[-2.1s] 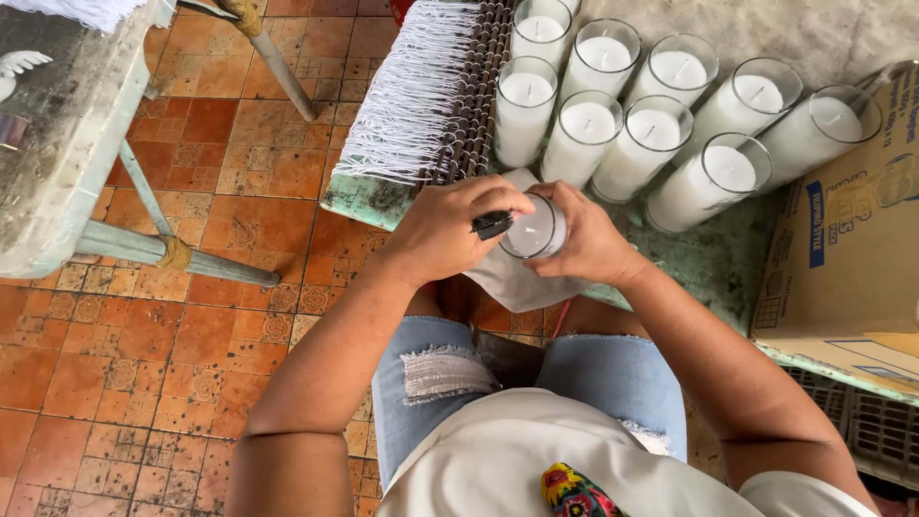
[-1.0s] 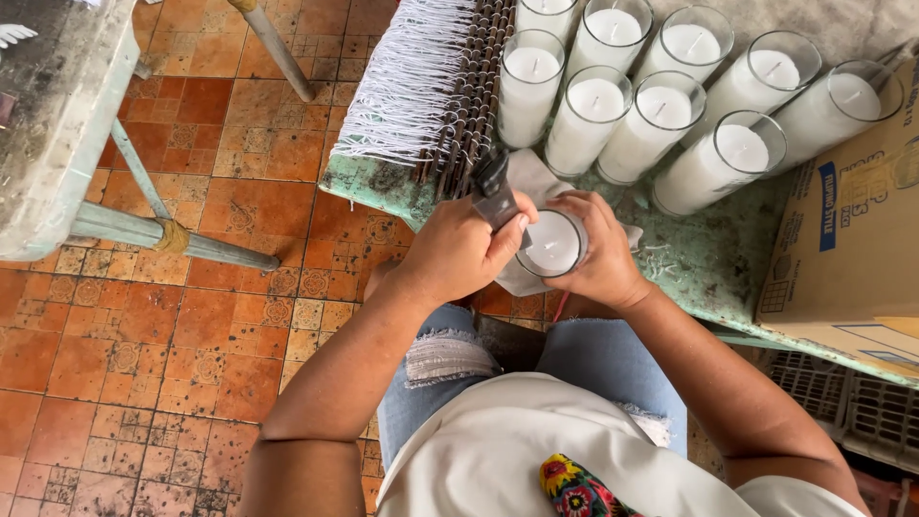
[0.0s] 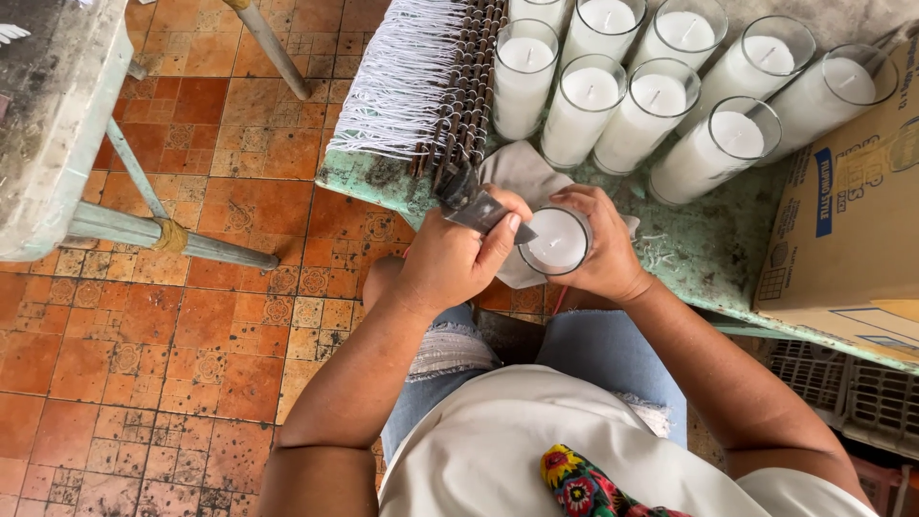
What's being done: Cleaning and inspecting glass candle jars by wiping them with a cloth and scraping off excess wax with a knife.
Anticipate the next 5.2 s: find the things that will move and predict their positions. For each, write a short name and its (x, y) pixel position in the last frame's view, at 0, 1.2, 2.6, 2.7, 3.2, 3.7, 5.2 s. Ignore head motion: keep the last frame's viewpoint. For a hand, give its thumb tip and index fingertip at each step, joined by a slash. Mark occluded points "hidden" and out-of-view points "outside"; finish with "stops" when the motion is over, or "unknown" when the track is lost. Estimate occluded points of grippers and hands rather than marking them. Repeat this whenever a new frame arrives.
glass jar with white candle: (554, 240) (694, 245) (557, 166) stops
knife with black handle: (481, 210) (540, 214) (400, 153) (410, 152) (410, 175) (400, 178) (387, 184)
left hand: (514, 215)/(528, 216) (717, 310)/(748, 229) (406, 143)/(401, 150) (413, 145)/(407, 151) (400, 159)/(389, 154) (412, 168)/(405, 154) (397, 173)/(394, 159)
right hand: (534, 272)/(559, 201) (722, 233)/(677, 212) (512, 180)/(588, 142) (509, 185)/(586, 144) (561, 221)/(643, 166) (560, 211)/(596, 168) (658, 244)/(661, 241)

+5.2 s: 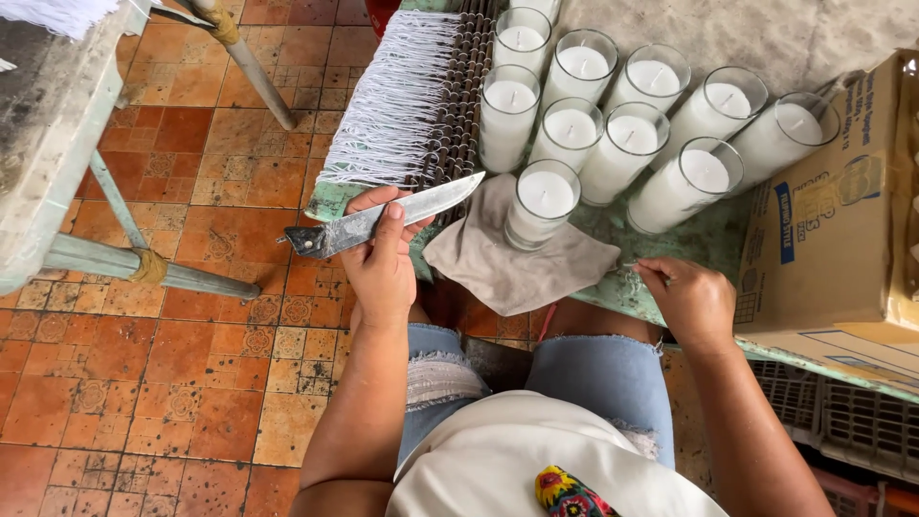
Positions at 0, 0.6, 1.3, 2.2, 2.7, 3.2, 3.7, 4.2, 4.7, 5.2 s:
glass jar with white candle: (541, 204) (540, 204) (542, 208) (643, 311) (572, 323) (549, 364) (559, 383) (563, 380) (528, 303) (548, 309)
knife with black handle: (386, 218) (397, 225) (406, 159) stops
beige wiping cloth: (510, 264) (510, 264) (510, 264) (530, 261) (480, 322) (487, 296) (508, 341) (490, 365) (482, 311) (433, 255)
left hand: (393, 206)/(389, 192) (403, 215)/(417, 197) (415, 171)/(420, 152) (473, 298)/(465, 291) (478, 314)/(473, 315) (482, 296)/(486, 288) (539, 333)/(560, 308) (540, 350)/(542, 312) (521, 266)/(507, 257) (469, 251)/(473, 235)
right hand: (641, 271)/(643, 268) (516, 230)/(567, 167) (505, 245)/(555, 184) (642, 355)/(625, 267) (585, 351)/(543, 290) (587, 405)/(518, 372) (603, 379)/(507, 393) (593, 414)/(520, 390) (525, 349)/(522, 266) (548, 362)/(545, 289)

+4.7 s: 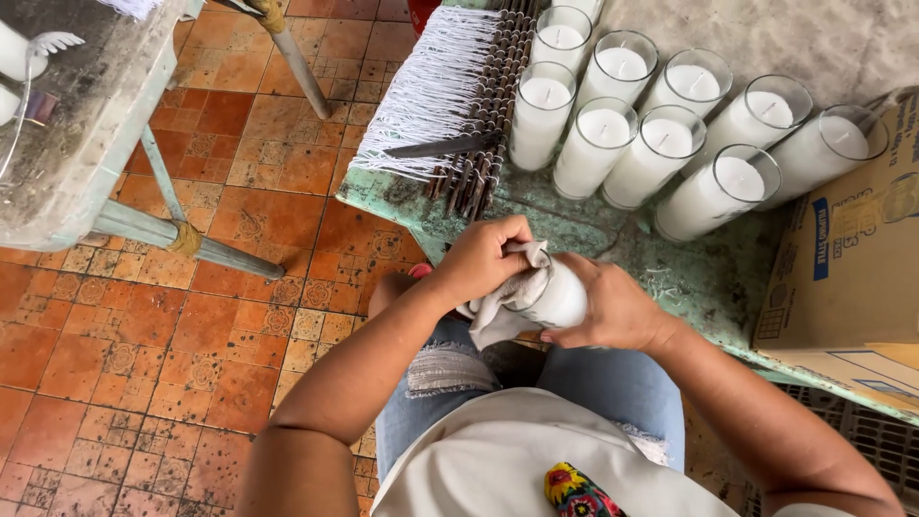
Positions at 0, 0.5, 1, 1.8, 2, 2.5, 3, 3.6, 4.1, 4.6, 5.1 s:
glass jar with white candle: (551, 296) (571, 304) (559, 355) (565, 372) (563, 350) (559, 316) (581, 357) (550, 339) (551, 335) (544, 333) (539, 341)
beige wiping cloth: (505, 299) (463, 238) (540, 312) (526, 330) (501, 329) (529, 290) (518, 234) (534, 266) (545, 251) (554, 291) (558, 293)
left hand: (546, 260)/(533, 251) (496, 241)/(501, 225) (555, 311)/(569, 288) (542, 317)/(562, 302) (546, 302)/(553, 283) (525, 287)/(537, 264) (490, 248)/(519, 235) (536, 249)/(536, 246) (528, 213)/(539, 232) (584, 236)/(566, 229) (599, 244)/(573, 231)
right hand: (543, 343)/(547, 262) (566, 358)/(568, 286) (549, 389)/(533, 337) (577, 395)/(527, 353) (560, 392)/(529, 319) (544, 362)/(565, 282) (616, 354)/(540, 337) (571, 328)/(518, 333) (572, 345)/(513, 318) (516, 328)/(568, 272) (502, 328)/(550, 261)

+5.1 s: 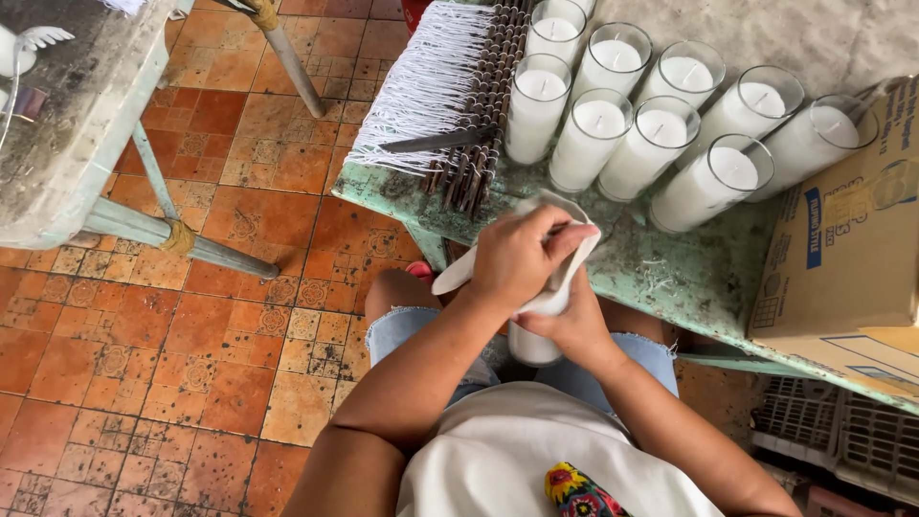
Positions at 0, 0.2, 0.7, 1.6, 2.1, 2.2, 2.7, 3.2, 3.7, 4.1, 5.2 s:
glass jar with white candle: (534, 330) (537, 325) (590, 302) (563, 319) (559, 314) (559, 305) (606, 290) (592, 285) (567, 295) (582, 268) (640, 316)
beige wiping cloth: (553, 280) (549, 266) (494, 227) (514, 302) (477, 243) (456, 271) (498, 293) (550, 292) (504, 297) (509, 310) (465, 260)
left hand: (593, 231)/(567, 219) (595, 223)/(584, 199) (453, 208)/(463, 168) (553, 273)/(572, 269) (566, 281)/(551, 272) (560, 266)/(542, 264) (509, 245)/(499, 229) (568, 282)/(582, 247) (576, 266)/(565, 259) (561, 238)/(557, 235) (454, 232)/(461, 206)
right hand: (498, 317)/(545, 251) (510, 311)/(567, 264) (542, 334)/(593, 271) (551, 365)/(565, 284) (539, 358)/(556, 270) (543, 344)/(567, 262) (566, 323)/(606, 262) (557, 319)/(610, 246) (545, 333)/(577, 248) (562, 290)/(600, 230) (617, 339)/(689, 266)

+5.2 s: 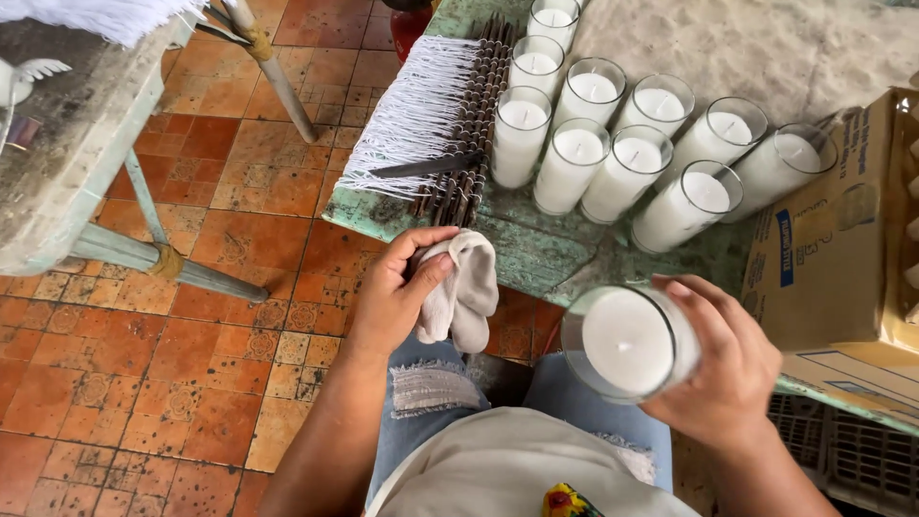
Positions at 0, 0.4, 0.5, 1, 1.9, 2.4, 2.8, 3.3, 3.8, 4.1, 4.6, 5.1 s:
glass jar with white candle: (632, 342) (640, 335) (626, 322) (586, 305) (578, 304) (584, 305) (567, 355) (558, 392) (567, 339) (586, 321) (616, 323) (597, 327)
beige wiping cloth: (459, 287) (495, 291) (509, 314) (462, 313) (553, 256) (485, 250) (523, 346) (509, 375) (509, 350) (504, 335) (511, 364) (503, 352)
left hand: (449, 259)/(455, 234) (473, 260)/(465, 248) (503, 288)/(490, 274) (553, 339)/(554, 335) (545, 280)/(538, 286) (498, 240)/(497, 219) (560, 311)/(558, 295) (548, 343)/(553, 328) (550, 328)/(551, 311) (535, 302)/(526, 276) (541, 277)/(521, 280) (555, 326)/(547, 285)
right hand: (610, 365)/(676, 292) (581, 334)/(667, 282) (599, 332)/(660, 283) (560, 320)/(605, 270) (566, 346)/(589, 268) (569, 349)/(603, 271) (549, 398)/(555, 329) (564, 427)/(537, 367) (612, 311)/(575, 324) (640, 328)/(607, 277) (647, 395)/(706, 263) (644, 282)/(604, 288)

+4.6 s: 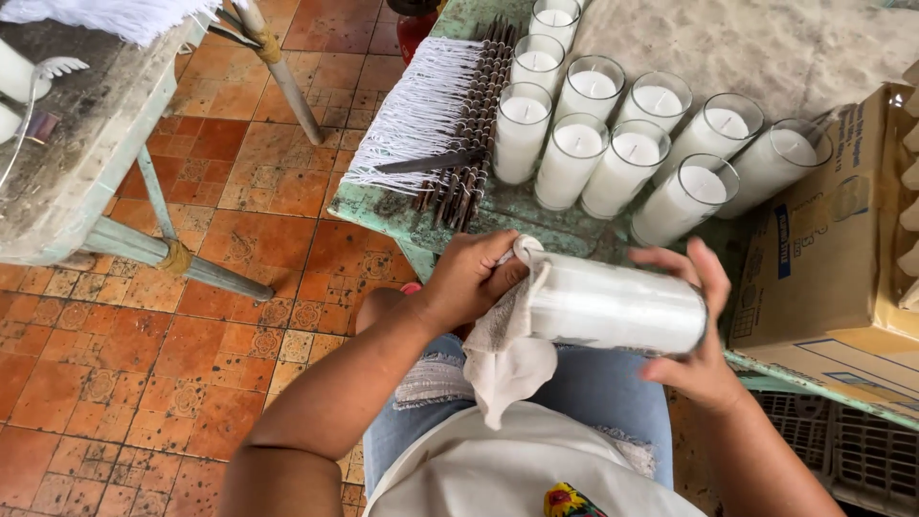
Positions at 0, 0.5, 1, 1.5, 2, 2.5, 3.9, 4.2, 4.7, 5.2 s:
glass jar with white candle: (610, 304) (593, 311) (630, 309) (617, 300) (639, 290) (620, 288) (548, 374) (568, 265) (646, 271) (565, 228)
beige wiping cloth: (507, 345) (498, 329) (512, 354) (517, 339) (514, 341) (516, 325) (489, 351) (513, 296) (461, 280) (499, 267)
left hand: (536, 259)/(517, 263) (549, 304)/(541, 265) (526, 259)/(533, 259) (554, 267)/(552, 273) (526, 237)/(529, 231) (556, 253)/(533, 250) (566, 309)/(562, 299) (543, 240)/(532, 239) (440, 224)/(448, 223) (522, 215)/(525, 209)
right hand: (640, 374)/(698, 244) (638, 266)/(600, 274) (661, 368)/(709, 283) (734, 239)/(600, 251) (678, 353)/(736, 265) (758, 235)/(608, 240) (545, 428)/(508, 316) (540, 301)/(582, 233) (588, 273)/(672, 237) (515, 250)/(583, 206)

